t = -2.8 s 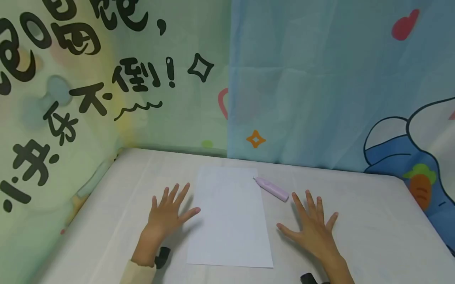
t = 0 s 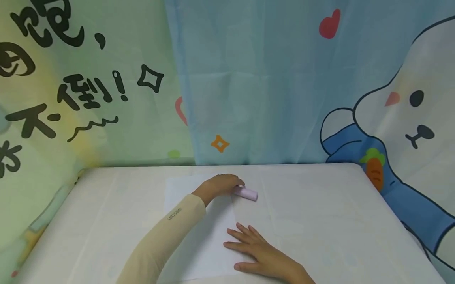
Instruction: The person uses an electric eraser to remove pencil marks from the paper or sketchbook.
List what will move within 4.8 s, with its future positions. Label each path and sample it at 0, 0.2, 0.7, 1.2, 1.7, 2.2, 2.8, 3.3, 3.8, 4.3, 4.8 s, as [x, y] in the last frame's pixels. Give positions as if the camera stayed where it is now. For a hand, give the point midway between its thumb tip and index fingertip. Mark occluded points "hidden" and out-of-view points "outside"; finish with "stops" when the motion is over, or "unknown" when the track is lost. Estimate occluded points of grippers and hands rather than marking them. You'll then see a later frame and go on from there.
lilac electric eraser: [242, 192] [241, 194] [239, 192] [234, 177] [221, 176] [208, 176] [187, 191] [162, 201] [137, 204] [139, 201] [147, 201]
left hand: [254, 184] [251, 189] [248, 187] [245, 176] [234, 175] [225, 175] [209, 188] [185, 196] [162, 197] [164, 196] [170, 196]
right hand: [245, 247] [244, 247] [244, 246] [243, 245] [241, 243] [240, 242] [240, 242] [239, 242] stops

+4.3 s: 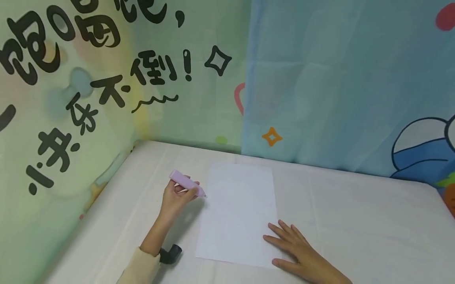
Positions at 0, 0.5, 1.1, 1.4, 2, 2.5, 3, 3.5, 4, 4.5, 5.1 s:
lilac electric eraser: [187, 182] [193, 183] [194, 184] [196, 185] [196, 186] stops
left hand: [210, 181] [215, 183] [216, 183] [217, 184] stops

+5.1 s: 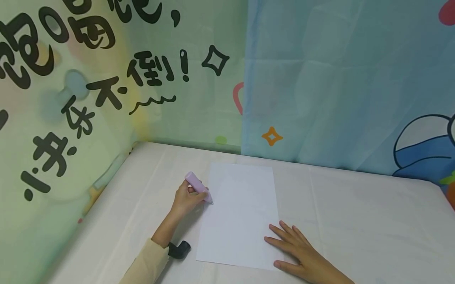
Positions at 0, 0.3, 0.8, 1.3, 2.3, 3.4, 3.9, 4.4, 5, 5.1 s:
lilac electric eraser: [199, 187] [200, 187] [199, 187] [198, 186] [200, 187] [205, 185] [207, 183] [212, 183] [215, 186] [217, 186]
left hand: [220, 186] [221, 186] [220, 186] [219, 186] [220, 186] [226, 184] [228, 182] [232, 182] [236, 184] [237, 184]

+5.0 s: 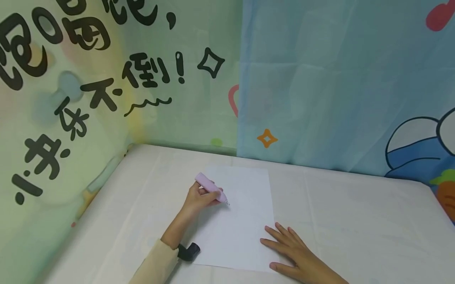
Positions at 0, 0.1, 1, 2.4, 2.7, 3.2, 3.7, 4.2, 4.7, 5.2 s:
lilac electric eraser: [211, 188] [213, 188] [217, 189] [220, 190] [220, 189] [220, 190] [218, 190] [204, 187] [195, 189] [195, 189]
left hand: [232, 185] [233, 186] [237, 188] [240, 188] [239, 189] [240, 189] [238, 189] [226, 186] [216, 187] [215, 187]

